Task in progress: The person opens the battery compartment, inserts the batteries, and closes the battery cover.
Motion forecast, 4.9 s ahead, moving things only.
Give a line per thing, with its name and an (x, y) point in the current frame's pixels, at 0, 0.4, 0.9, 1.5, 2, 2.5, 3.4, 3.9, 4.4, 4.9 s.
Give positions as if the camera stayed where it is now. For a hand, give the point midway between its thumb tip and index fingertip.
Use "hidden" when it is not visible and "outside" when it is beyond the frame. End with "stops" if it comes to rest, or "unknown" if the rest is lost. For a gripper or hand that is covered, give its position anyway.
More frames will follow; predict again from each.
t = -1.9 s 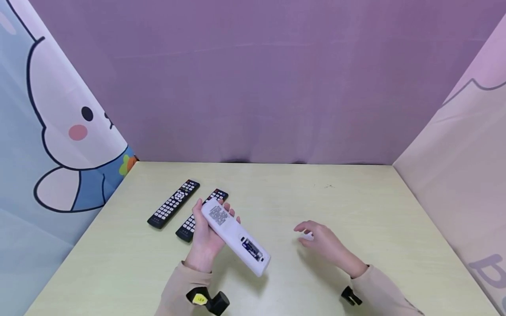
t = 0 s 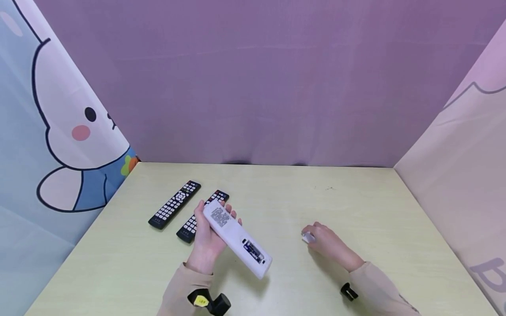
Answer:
white battery cover: (308, 238) (302, 236) (295, 235) (284, 234) (276, 237) (272, 238) (266, 241) (264, 244) (261, 244) (261, 248)
right hand: (305, 241) (299, 237) (291, 232) (281, 232) (273, 233) (268, 237) (263, 241) (259, 244) (256, 246) (253, 253)

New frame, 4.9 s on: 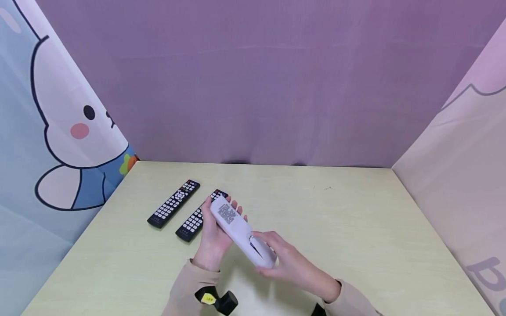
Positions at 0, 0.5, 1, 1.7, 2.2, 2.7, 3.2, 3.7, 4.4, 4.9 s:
white remote control: (243, 233) (242, 234) (244, 234) (244, 235) (243, 233) (246, 231) (250, 224) (249, 225) (245, 224) (235, 229)
left hand: (217, 197) (218, 197) (219, 198) (219, 198) (217, 195) (220, 193) (236, 205) (240, 212) (242, 212) (238, 216)
right hand: (253, 252) (252, 254) (253, 256) (254, 254) (256, 254) (260, 252) (265, 246) (265, 245) (265, 253) (283, 251)

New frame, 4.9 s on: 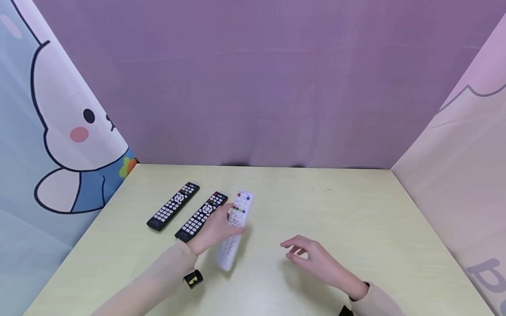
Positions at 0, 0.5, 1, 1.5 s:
white remote control: (235, 231) (227, 237) stops
left hand: (238, 218) (233, 224) stops
right hand: (282, 252) (297, 249) (301, 248) (302, 248)

